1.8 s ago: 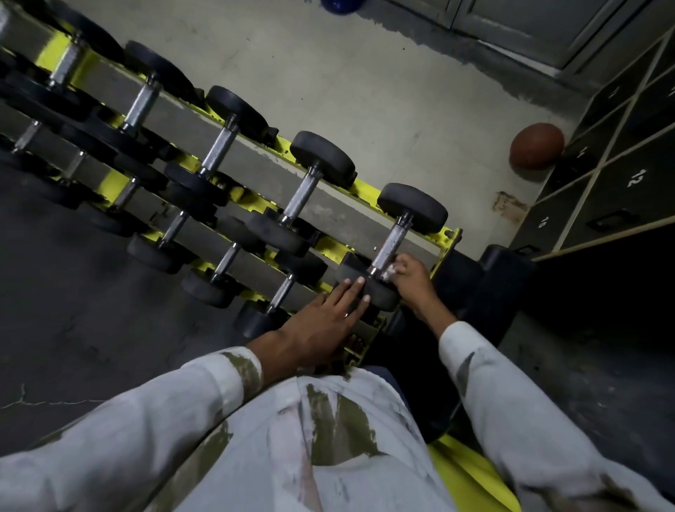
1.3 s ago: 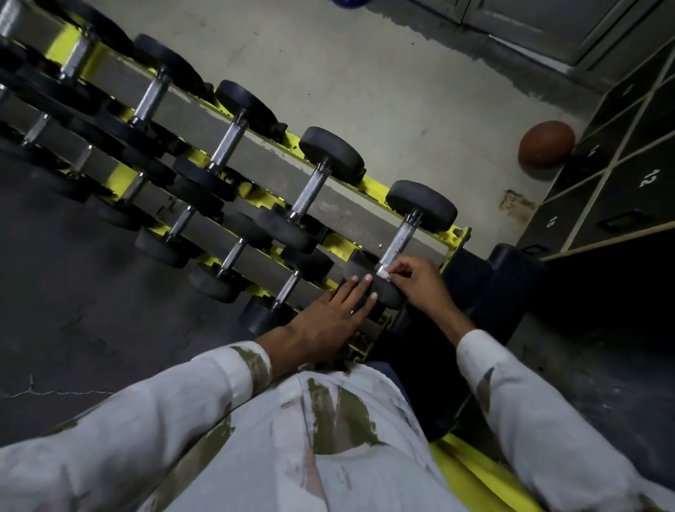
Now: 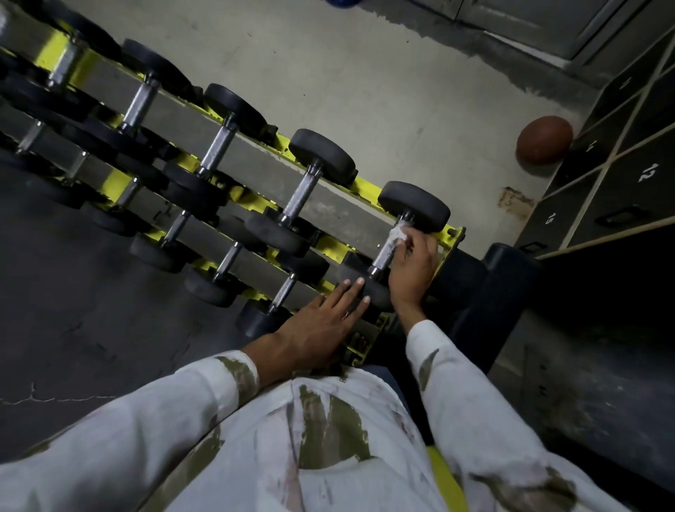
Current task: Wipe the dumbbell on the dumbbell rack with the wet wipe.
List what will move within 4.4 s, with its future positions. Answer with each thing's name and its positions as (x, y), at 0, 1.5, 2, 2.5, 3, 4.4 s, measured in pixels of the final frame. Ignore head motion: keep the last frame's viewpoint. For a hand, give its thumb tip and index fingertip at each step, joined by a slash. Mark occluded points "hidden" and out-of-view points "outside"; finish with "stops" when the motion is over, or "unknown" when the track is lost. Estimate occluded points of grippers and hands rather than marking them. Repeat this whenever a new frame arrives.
white wet wipe: (398, 235) (371, 239) (391, 225) (405, 244) (395, 263) outside
left hand: (342, 335)/(364, 291) (338, 341)/(365, 292) (339, 344)/(364, 292) (342, 348)/(363, 292) (346, 339)/(364, 291) outside
right hand: (404, 242)/(402, 230) (371, 261)/(376, 258) (396, 247)/(386, 238) (402, 247)/(397, 241) (388, 271)/(382, 265) outside

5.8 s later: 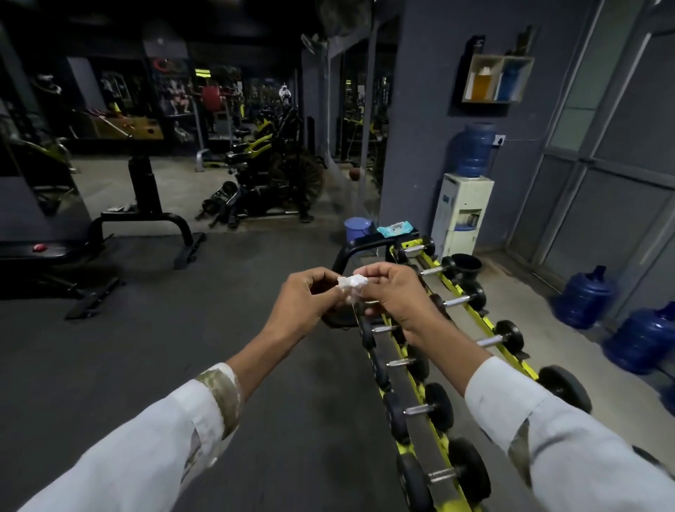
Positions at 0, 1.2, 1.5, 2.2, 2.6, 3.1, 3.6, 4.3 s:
white wet wipe: (352, 283) (331, 229) (350, 230) (373, 281) hidden hidden hidden hidden
left hand: (350, 294)/(348, 291) (326, 234)/(329, 230) (343, 231)/(344, 228) (352, 286)/(362, 283) (346, 296)/(360, 288) stops
right hand: (356, 292)/(357, 281) (330, 226)/(331, 227) (349, 229)/(349, 231) (373, 279)/(375, 282) (377, 292)/(377, 294) (368, 295)/(368, 298) (363, 303)/(361, 304) (378, 303)/(381, 300)

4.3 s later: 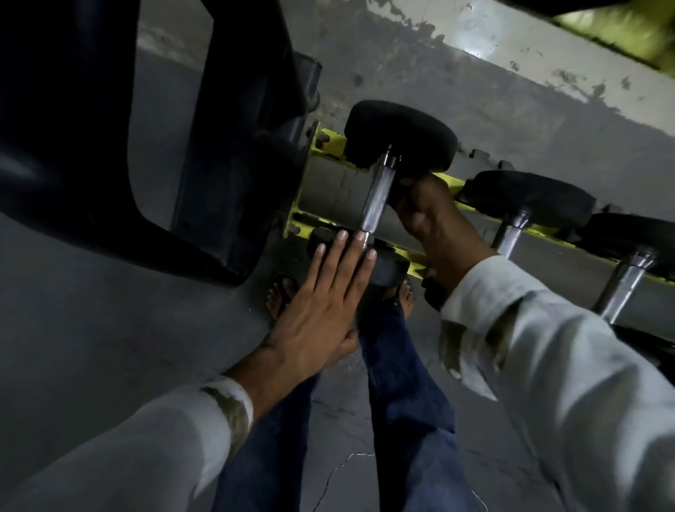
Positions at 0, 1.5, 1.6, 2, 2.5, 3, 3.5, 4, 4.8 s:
left hand: (362, 326)/(362, 244) (318, 321)/(353, 266) (318, 323)/(353, 266) (331, 331)/(353, 269) (322, 333)/(353, 268) (327, 339)/(354, 271) (323, 333)/(354, 269) (314, 333)/(352, 269) (311, 331)/(352, 271)

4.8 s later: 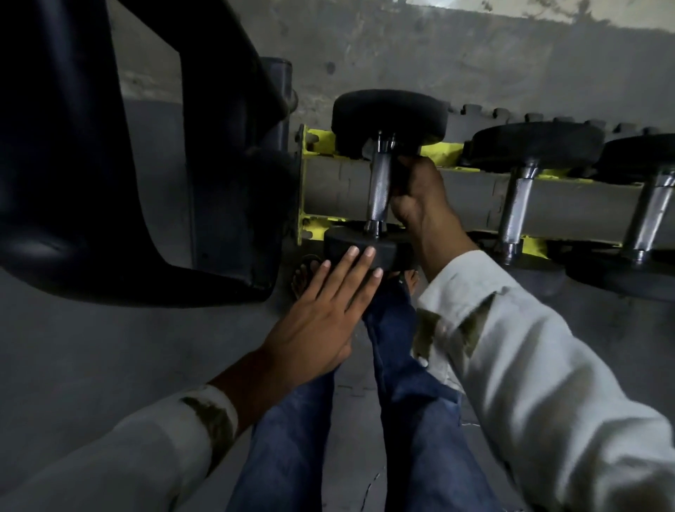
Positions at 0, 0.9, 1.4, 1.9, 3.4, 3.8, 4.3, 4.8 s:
white wet wipe: hidden hidden hidden hidden hidden (390, 217) (395, 201) (400, 185)
left hand: (347, 330)/(372, 265) (350, 333)/(371, 263) (350, 331)/(370, 263) (352, 333)/(372, 263) (347, 329)/(371, 263) (358, 334)/(371, 264) stops
right hand: (390, 162)/(386, 148) (386, 216)/(374, 217) unknown

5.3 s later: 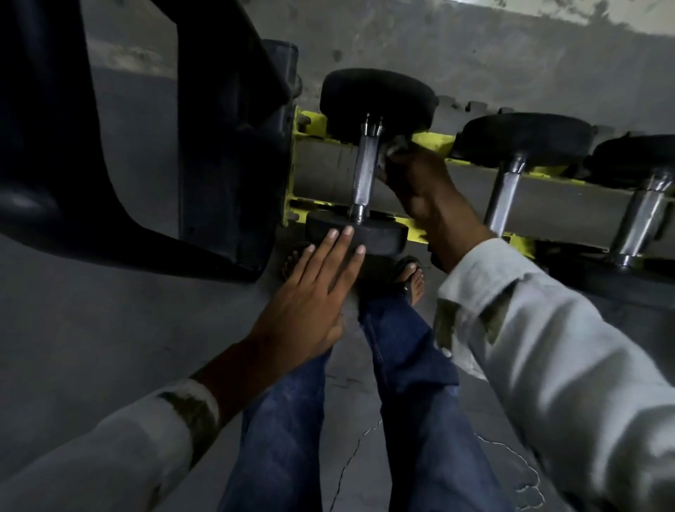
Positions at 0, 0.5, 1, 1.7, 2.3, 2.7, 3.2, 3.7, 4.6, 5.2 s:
white wet wipe: (391, 154) (385, 155) (430, 189) (488, 234) (503, 217) (512, 207) (520, 183) (480, 212) (499, 233) (501, 237)
left hand: (339, 316)/(351, 246) (360, 316)/(357, 230) (361, 316)/(357, 230) (452, 337)/(491, 270) (489, 344)/(511, 273) (493, 350)/(506, 274) (489, 350)/(507, 273) stops
right hand: (385, 173)/(386, 157) (379, 163)/(381, 163) (353, 167)/(355, 168) (498, 246)/(483, 224) (500, 241)/(494, 237) (506, 224)/(497, 214) (527, 181)/(523, 183) (489, 212)/(488, 200) (506, 242)/(497, 238) (476, 232)/(480, 229)

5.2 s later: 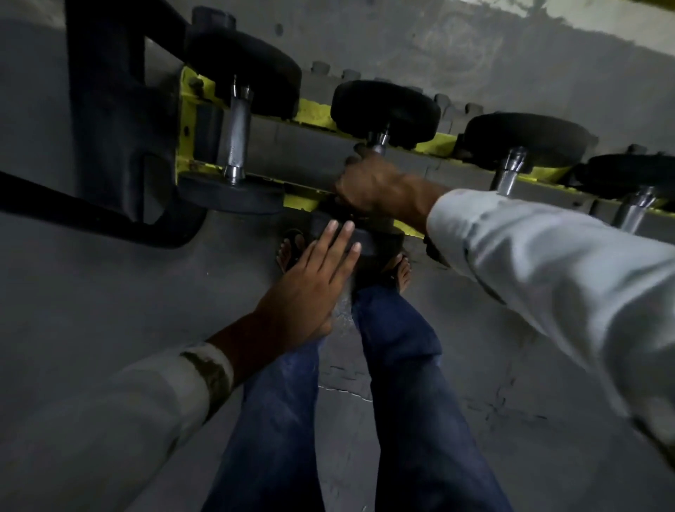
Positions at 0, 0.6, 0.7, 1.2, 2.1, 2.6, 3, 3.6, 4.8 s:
white wet wipe: (372, 208) (367, 210) (378, 207) hidden hidden hidden (377, 167) (376, 162) (387, 163)
left hand: (338, 310)/(350, 236) (355, 305)/(347, 237) (354, 307)/(346, 237) (348, 311)/(350, 238) (343, 306)/(348, 236) (335, 301)/(349, 236) (344, 305)/(349, 238) (343, 305)/(349, 239) (342, 314)/(348, 241)
right hand: (346, 201)/(355, 199) (368, 210)/(373, 197) (374, 213)/(376, 202) (383, 139)/(372, 137) (354, 198)/(361, 203) (364, 201)/(363, 201) (377, 174)/(376, 169) (378, 163)/(378, 158) (386, 160)/(379, 149)

